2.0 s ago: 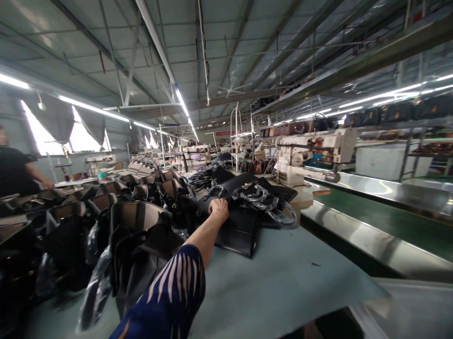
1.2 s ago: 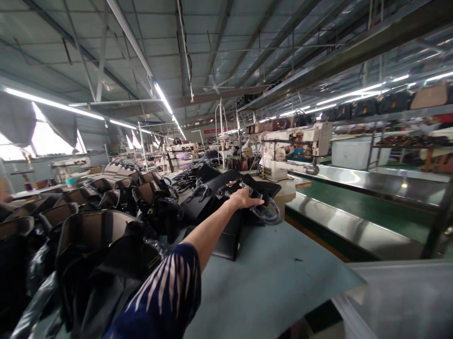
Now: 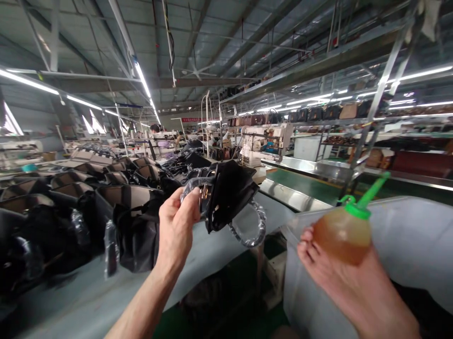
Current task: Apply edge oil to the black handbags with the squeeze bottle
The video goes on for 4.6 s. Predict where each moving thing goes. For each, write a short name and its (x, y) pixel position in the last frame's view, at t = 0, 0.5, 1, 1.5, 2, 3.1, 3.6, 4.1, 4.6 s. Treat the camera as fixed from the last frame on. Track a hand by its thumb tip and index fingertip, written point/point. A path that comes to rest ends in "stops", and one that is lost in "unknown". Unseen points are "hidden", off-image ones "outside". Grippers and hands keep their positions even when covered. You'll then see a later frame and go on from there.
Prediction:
black handbag with plastic-wrapped handles: (230, 196) (227, 221) (236, 236) (229, 233) (228, 234) (205, 239) (209, 228) (198, 238) (201, 238)
amber squeeze bottle with green nozzle: (343, 234) (319, 185) (293, 171) (257, 161) (257, 161) (242, 162) (240, 163) (237, 166) (225, 168)
left hand: (198, 192)/(193, 207) (166, 235)/(172, 244) (165, 251)/(166, 267) (178, 284)/(158, 272) (243, 212)/(244, 190) (187, 301)/(205, 280) (223, 257)/(220, 211) (223, 277)/(224, 259) (221, 284)/(217, 250)
right hand: (341, 232)/(325, 223) (330, 181)/(304, 182) (304, 166)/(280, 171) (268, 151)/(248, 160) (267, 153)/(249, 163) (252, 151)/(236, 161) (249, 153)/(236, 161) (242, 153)/(227, 166) (233, 156)/(219, 163)

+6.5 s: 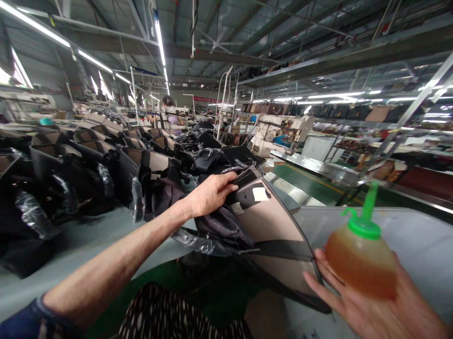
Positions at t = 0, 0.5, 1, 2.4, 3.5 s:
black handbag with plastic-wrapped handles: (251, 231) (200, 297) (200, 297) (196, 295) (195, 299)
amber squeeze bottle with green nozzle: hidden (361, 271) (332, 254) (317, 248) (318, 255)
left hand: (236, 187)/(235, 192) (221, 236)/(222, 242) (220, 241)/(222, 247) stops

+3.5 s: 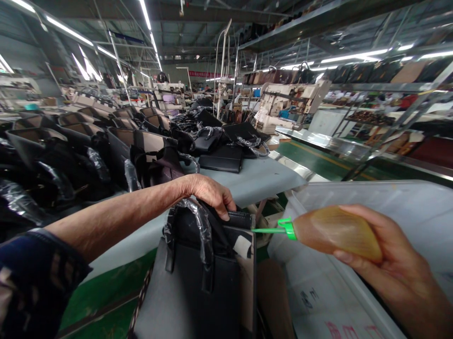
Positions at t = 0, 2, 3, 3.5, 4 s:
amber squeeze bottle with green nozzle: (335, 234) hidden (329, 251) (330, 261) (326, 271)

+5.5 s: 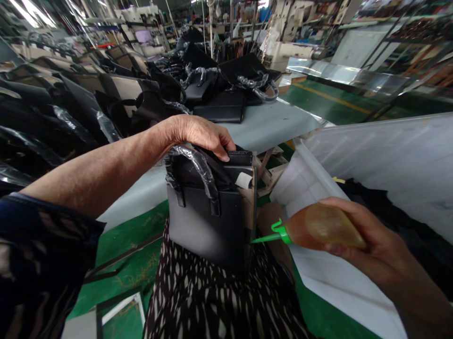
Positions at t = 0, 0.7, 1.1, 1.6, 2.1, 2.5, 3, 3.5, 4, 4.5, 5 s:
black handbag with plastic-wrapped handles: (211, 210) (213, 209) (213, 205) (214, 201) (219, 179) (231, 119) (239, 49) (232, 119) (225, 155) (224, 157) (221, 160)
amber squeeze bottle with green nozzle: (323, 228) (323, 234) (320, 238) (318, 241) (324, 222) (333, 196) (335, 164) (312, 173) (324, 162) stops
left hand: (227, 163)/(233, 169) (227, 161)/(232, 168) (227, 159)/(233, 165) (226, 157)/(233, 163) (231, 137)/(234, 141) (235, 76)/(234, 79) outside (224, 114)/(233, 116) (207, 166)/(232, 161) (205, 168)/(231, 163) (204, 173)/(227, 171)
right hand: (323, 235)/(320, 207) (323, 241)/(322, 212) (321, 244)/(318, 215) (317, 247)/(315, 217) (328, 225)/(324, 205) (344, 190)/(329, 184) (347, 157)/(332, 156) (317, 167)/(310, 164) (326, 161)/(334, 152) (327, 164)/(342, 147) (325, 164)/(338, 148)

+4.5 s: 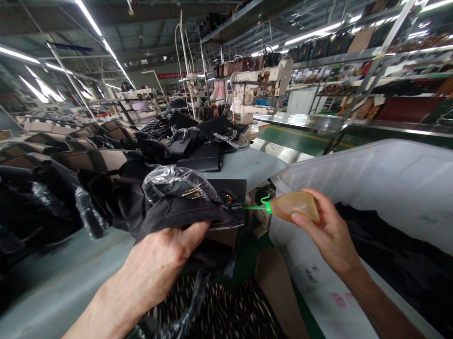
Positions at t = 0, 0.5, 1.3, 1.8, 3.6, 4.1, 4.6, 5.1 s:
black handbag with plastic-wrapped handles: (198, 219) (196, 222) (193, 223) (192, 223) (192, 226) (193, 227) (195, 225) (196, 223)
amber squeeze bottle with green nozzle: (294, 207) (291, 208) (297, 207) (294, 209) hidden (295, 240) (300, 254) (304, 257)
left hand: (179, 235)/(205, 224) (178, 241)/(203, 232) (178, 240)/(204, 224) (177, 241)/(205, 226) (182, 239)/(203, 230) (186, 240)/(201, 228) (193, 236)/(204, 222) (193, 235)/(205, 222)

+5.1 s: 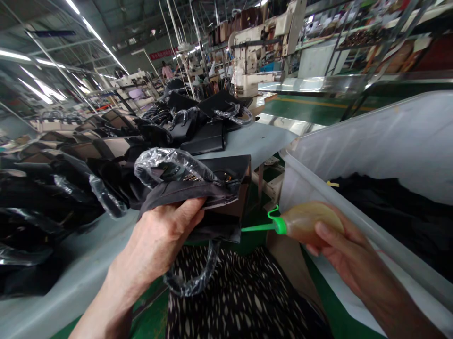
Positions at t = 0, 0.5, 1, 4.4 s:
amber squeeze bottle with green nozzle: (312, 223) (310, 225) (310, 236) (192, 72)
right hand: (314, 222)/(307, 207) (312, 224)/(305, 211) (310, 232)/(302, 225) (206, 57)/(180, 79)

